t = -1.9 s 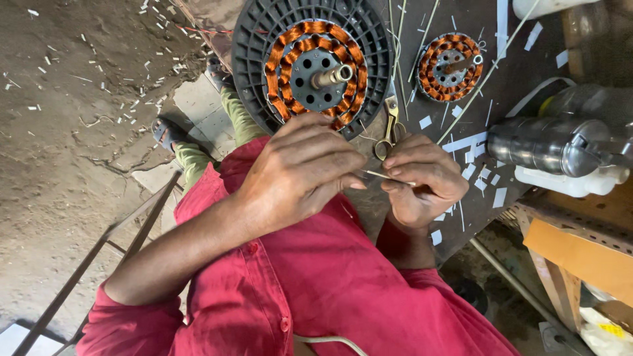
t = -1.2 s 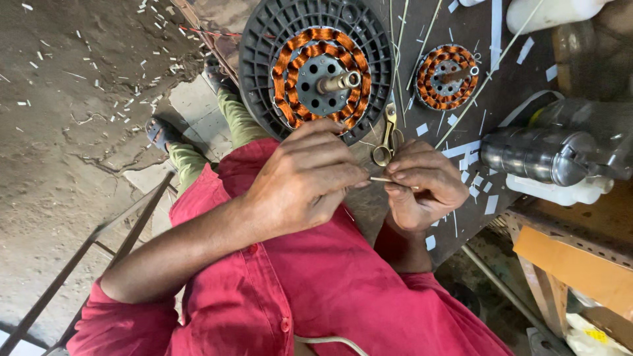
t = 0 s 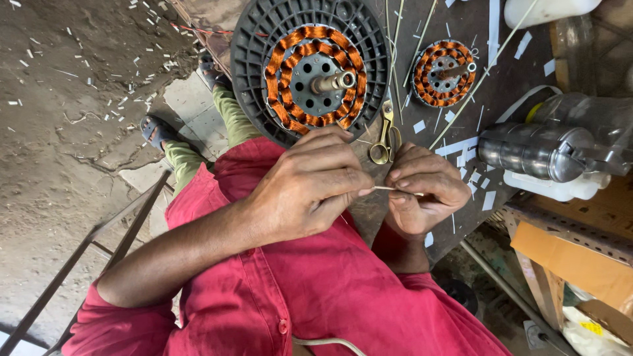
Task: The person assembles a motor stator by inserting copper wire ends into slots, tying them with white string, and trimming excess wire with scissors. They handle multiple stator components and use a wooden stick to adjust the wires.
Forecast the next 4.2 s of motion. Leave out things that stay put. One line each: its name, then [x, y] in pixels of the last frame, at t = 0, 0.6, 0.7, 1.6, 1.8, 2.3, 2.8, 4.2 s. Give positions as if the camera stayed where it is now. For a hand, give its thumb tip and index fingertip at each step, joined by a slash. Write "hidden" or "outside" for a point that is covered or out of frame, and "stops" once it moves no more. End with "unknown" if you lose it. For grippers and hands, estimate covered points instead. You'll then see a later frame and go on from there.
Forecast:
short cream insulating sleeve: [398, 190] [393, 181] [392, 178] [374, 164] [369, 161] [341, 172] [342, 168] [355, 166]
large copper-wound stator with wire leads: [315, 80] [315, 82] [313, 83] [312, 86] [312, 83] [332, 90] [326, 96] [329, 72]
left hand: [361, 190]/[365, 186] [355, 177]/[365, 166] [353, 174]/[363, 163] [339, 164]/[348, 152] [338, 165]/[346, 152] [327, 179]/[336, 162] [321, 159]/[327, 147] [327, 168]/[346, 159]
right hand: [394, 199]/[400, 183] [389, 191]/[396, 178] [389, 187]/[395, 175] [365, 167]/[374, 155] [366, 163]/[369, 151] [332, 212]/[331, 200] [314, 222]/[318, 207] [356, 171]/[361, 173]

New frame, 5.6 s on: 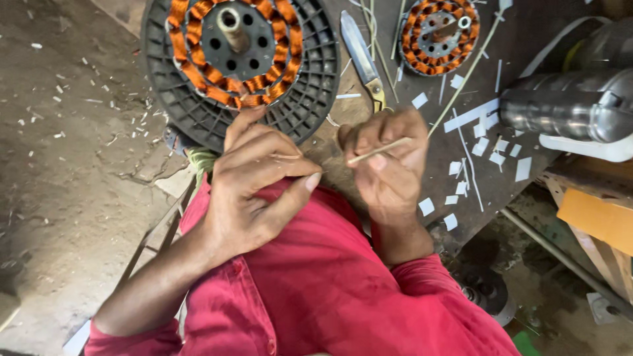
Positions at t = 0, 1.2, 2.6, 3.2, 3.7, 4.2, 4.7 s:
short cream insulating sleeve: [380, 150] [348, 163] [354, 141] [362, 159] [355, 149] [333, 146] [280, 136]
large copper-wound stator with wire leads: [235, 42] [244, 53] [242, 61] [227, 66] [234, 65] [241, 68] [253, 60]
left hand: [313, 180]/[314, 173] [316, 182]/[316, 173] [293, 151]/[300, 140] [311, 171]/[309, 157] [291, 160]/[297, 145] [289, 159]/[297, 140] [293, 167]/[288, 154]
right hand: [382, 168]/[394, 160] [354, 162]/[370, 146] [345, 141]/[377, 116] [354, 161]/[391, 136] [345, 151]/[387, 119] [334, 143]/[388, 98] [301, 214]/[312, 208]

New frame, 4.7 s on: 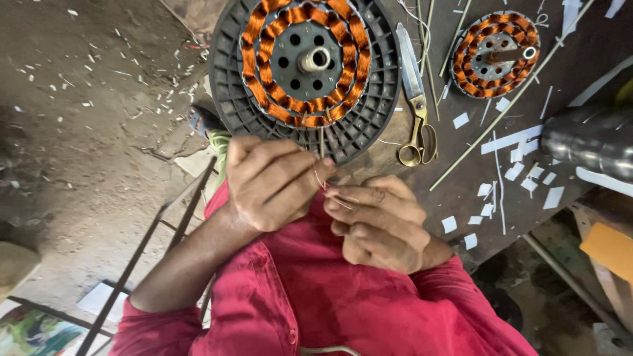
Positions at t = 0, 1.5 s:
left hand: [331, 174]/[330, 162] [321, 153]/[345, 137]
right hand: [338, 225]/[351, 222] [343, 163]/[343, 161]

